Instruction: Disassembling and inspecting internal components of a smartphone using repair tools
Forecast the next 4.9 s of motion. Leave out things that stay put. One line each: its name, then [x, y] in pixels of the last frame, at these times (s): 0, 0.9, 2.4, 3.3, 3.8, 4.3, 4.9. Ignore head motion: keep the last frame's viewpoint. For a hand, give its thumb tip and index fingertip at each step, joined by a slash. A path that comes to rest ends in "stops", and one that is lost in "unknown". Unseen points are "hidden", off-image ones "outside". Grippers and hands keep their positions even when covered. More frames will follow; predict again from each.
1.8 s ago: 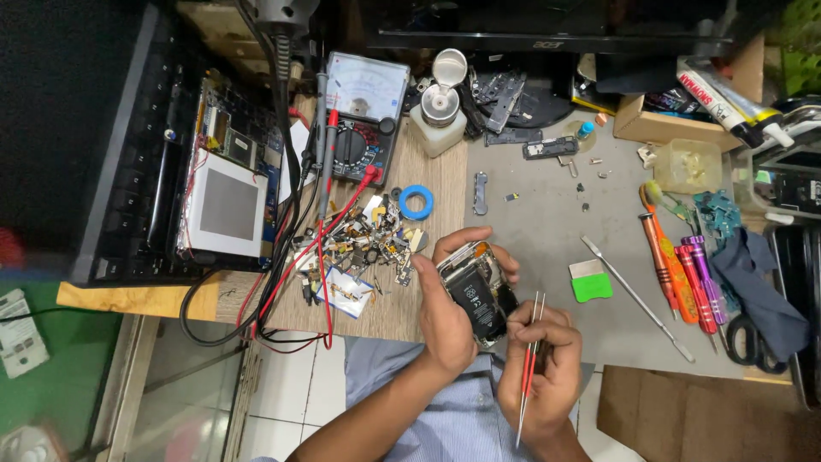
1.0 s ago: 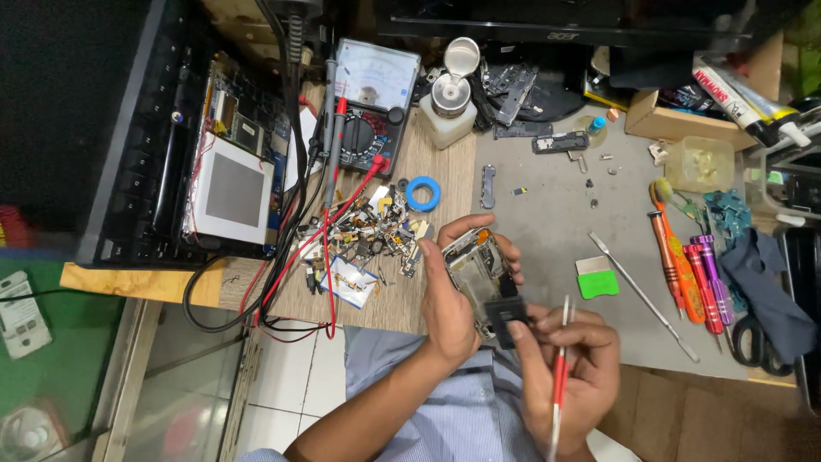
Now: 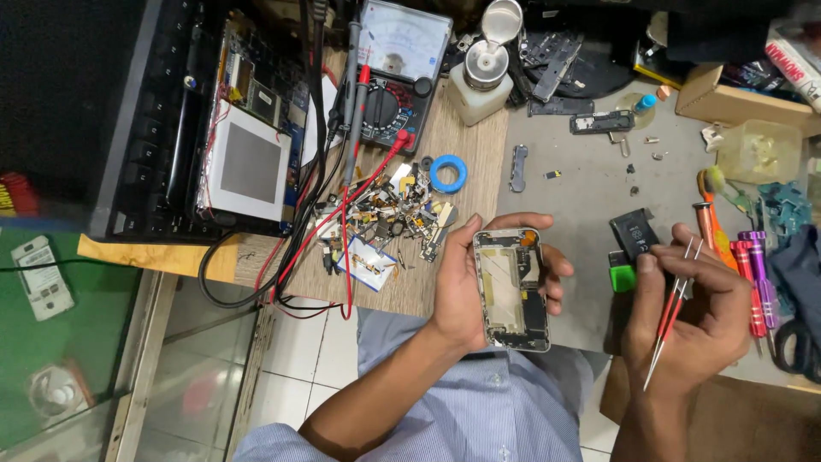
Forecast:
opened white smartphone: [512, 290] [539, 329] [539, 330] [538, 309] [538, 308] [541, 310] [549, 326]
red-handled tweezers: [671, 312] [685, 349] [646, 354] [651, 349] [649, 344] [649, 344] [667, 354]
left hand: [479, 217]/[551, 224] [563, 255]/[594, 312] [568, 260]/[594, 335] [542, 232]/[589, 281] [540, 231]/[588, 279] [545, 233]/[590, 275] [557, 269]/[592, 324]
right hand: [655, 256]/[672, 263] [677, 310]/[651, 278] [601, 317]/[593, 287] [601, 304]/[605, 276] [600, 299]/[603, 272] [600, 297]/[603, 270] [605, 310]/[602, 291]

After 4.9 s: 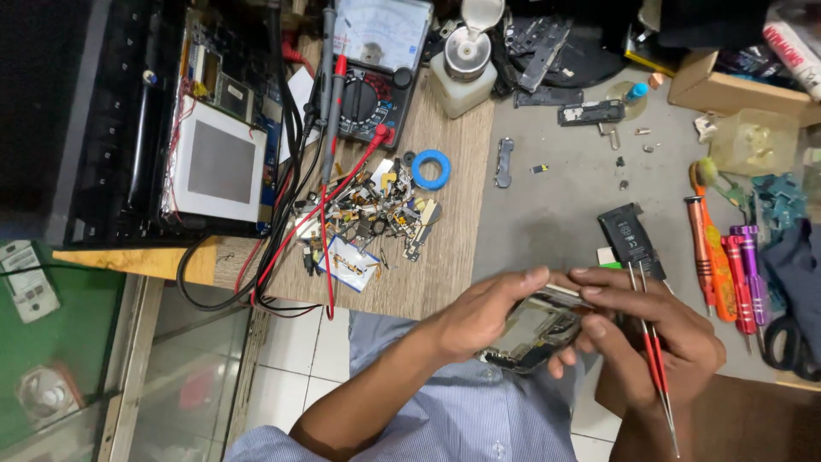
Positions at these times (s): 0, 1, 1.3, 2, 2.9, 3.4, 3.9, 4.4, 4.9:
opened white smartphone: [536, 329] [560, 295] [570, 283] [561, 289] [546, 335] [556, 314] [537, 269] [534, 274] [531, 289]
red-handled tweezers: [655, 359] [651, 343] [632, 333] [628, 340] [624, 386] [632, 363] [656, 316] [603, 367] [593, 399]
left hand: [545, 270]/[581, 325] [553, 263]/[585, 258] [570, 265]/[588, 235] [537, 330]/[582, 247] [521, 381]/[569, 290] [529, 357]/[569, 267] [540, 274]/[532, 203] [529, 267]/[547, 204] [509, 302]/[517, 200]
right hand: [593, 313]/[590, 293] [550, 329]/[589, 261] [538, 311]/[590, 240] [537, 336]/[575, 252] [540, 379]/[581, 304] [543, 359]/[572, 274] [579, 273]/[604, 219] [525, 336]/[543, 287] [518, 338]/[546, 328]

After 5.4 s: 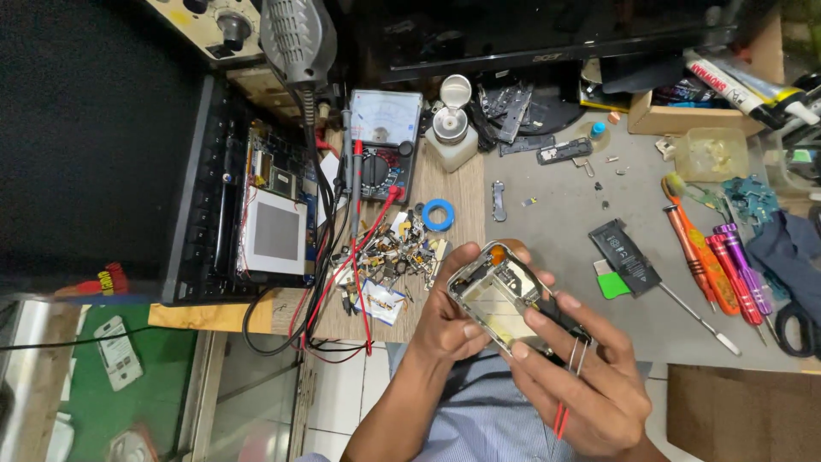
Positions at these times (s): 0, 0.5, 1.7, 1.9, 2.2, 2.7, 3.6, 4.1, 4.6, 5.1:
opened white smartphone: [508, 303] [516, 306] [549, 331] [553, 334] [556, 352] [566, 375] [568, 378] [568, 380] [567, 374] [496, 296]
red-handled tweezers: [567, 404] [555, 405] [671, 415] [683, 400] [715, 377] [647, 296] [598, 309] [598, 312] [609, 302] [590, 336]
left hand: [483, 326]/[473, 253] [478, 320]/[472, 251] [535, 278]/[598, 270] [537, 278]/[597, 269] [552, 296]/[609, 310] [541, 280]/[604, 334] [532, 271]/[608, 346] [534, 270]/[614, 357] [533, 268]/[604, 347] [446, 253]/[491, 234]
right hand: [514, 353]/[520, 344] [511, 357]/[516, 353] [634, 369]/[651, 391] [644, 366]/[670, 356] [663, 344]/[645, 312] [590, 311]/[594, 314] [555, 345]/[548, 334] [553, 344]/[550, 339] [560, 337]/[555, 326] [538, 364]/[549, 301]

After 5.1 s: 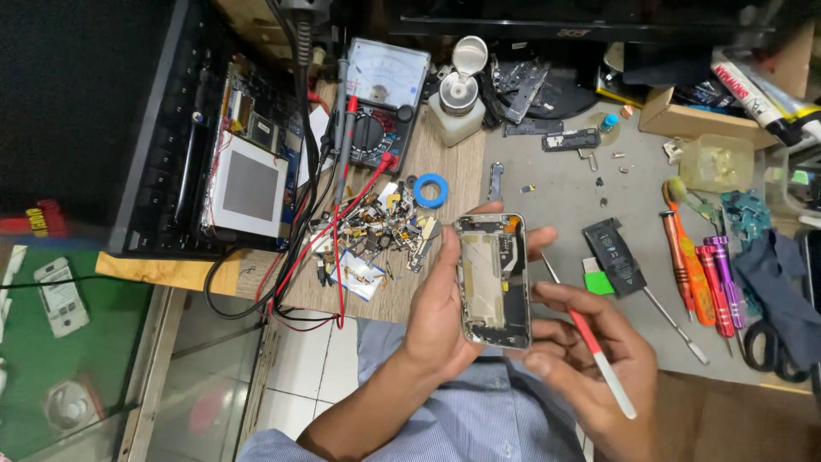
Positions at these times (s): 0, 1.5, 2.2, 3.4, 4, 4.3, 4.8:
opened white smartphone: [494, 281] [503, 271] [508, 263] [493, 255] [501, 260] stops
red-handled tweezers: [586, 332] [579, 330] [576, 333] [581, 321] [571, 340] [573, 340] [632, 338]
left hand: [446, 230]/[496, 215] [531, 299]/[489, 211] [533, 306]/[473, 203] [510, 281]/[479, 208] [533, 291]/[483, 208] [534, 292]/[480, 211] [509, 281]/[482, 219]
right hand: [529, 356]/[546, 292] [535, 334]/[548, 319] [543, 327]/[566, 323] [529, 312]/[573, 319] [548, 303]/[572, 337] [547, 305]/[571, 337] [563, 306]/[610, 340]

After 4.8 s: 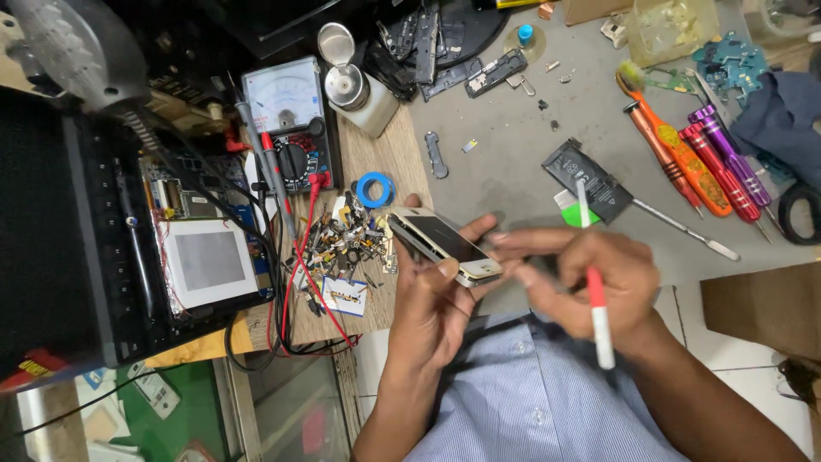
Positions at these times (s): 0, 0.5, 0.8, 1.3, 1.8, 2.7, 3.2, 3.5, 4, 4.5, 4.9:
opened white smartphone: [444, 245] [457, 250] [461, 251] [466, 251] [463, 249] [464, 243] [466, 244] [468, 245] stops
red-handled tweezers: [594, 280] [622, 266] [624, 272] [595, 304] [582, 299] [570, 298] [581, 303] stops
left hand: [454, 262]/[421, 203] [429, 262]/[455, 212] [435, 261]/[457, 213] [472, 269]/[444, 205] [473, 284]/[435, 194] [483, 271]/[431, 197] [504, 270]/[432, 200] [514, 264]/[430, 202] [518, 270]/[430, 205] stops
right hand: [513, 270]/[571, 289] [542, 249]/[555, 249] [546, 252]/[547, 244] [525, 273]/[515, 274] [514, 277]/[511, 262] [530, 264]/[514, 250] [524, 277]/[510, 259] [532, 276]/[515, 254] [535, 285]/[521, 260] stops

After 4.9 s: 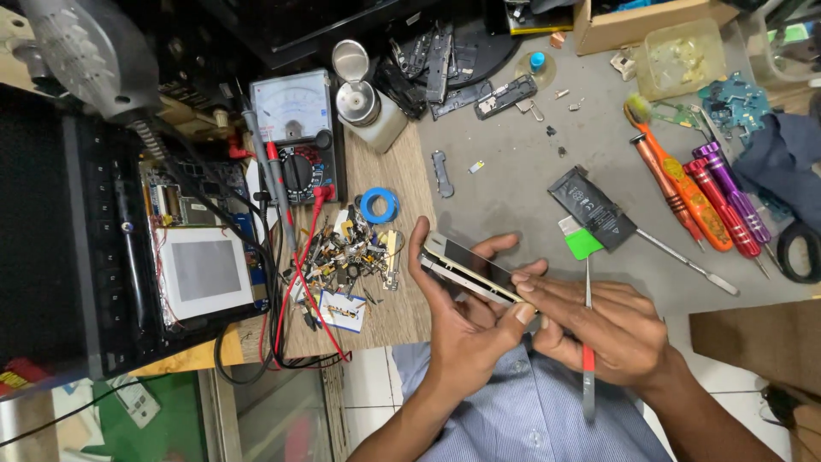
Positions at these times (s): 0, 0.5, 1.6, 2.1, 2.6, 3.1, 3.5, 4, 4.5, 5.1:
opened white smartphone: [478, 275] [472, 272] [540, 257] [519, 249] [511, 266] [505, 265] [499, 265] [499, 268] [510, 270] [518, 272]
red-handled tweezers: [589, 341] [584, 343] [656, 301] [660, 279] [667, 291] [663, 289] [664, 290] [665, 294] [670, 290] [666, 284]
left hand: [526, 305]/[431, 226] [527, 302]/[428, 226] [512, 303]/[491, 239] [494, 307]/[433, 237] [476, 316]/[395, 280] [477, 320]/[388, 272] [458, 321]/[379, 254] [455, 324]/[396, 246] [469, 330]/[416, 273] [477, 327]/[431, 298]
right hand: [541, 309]/[528, 288] [540, 309]/[527, 284] [623, 262]/[623, 216] [616, 240]/[608, 208] [599, 263]/[603, 223] [592, 264]/[597, 222] [593, 277]/[600, 233] [593, 286]/[600, 242] [600, 274]/[604, 231] [596, 262]/[608, 228]

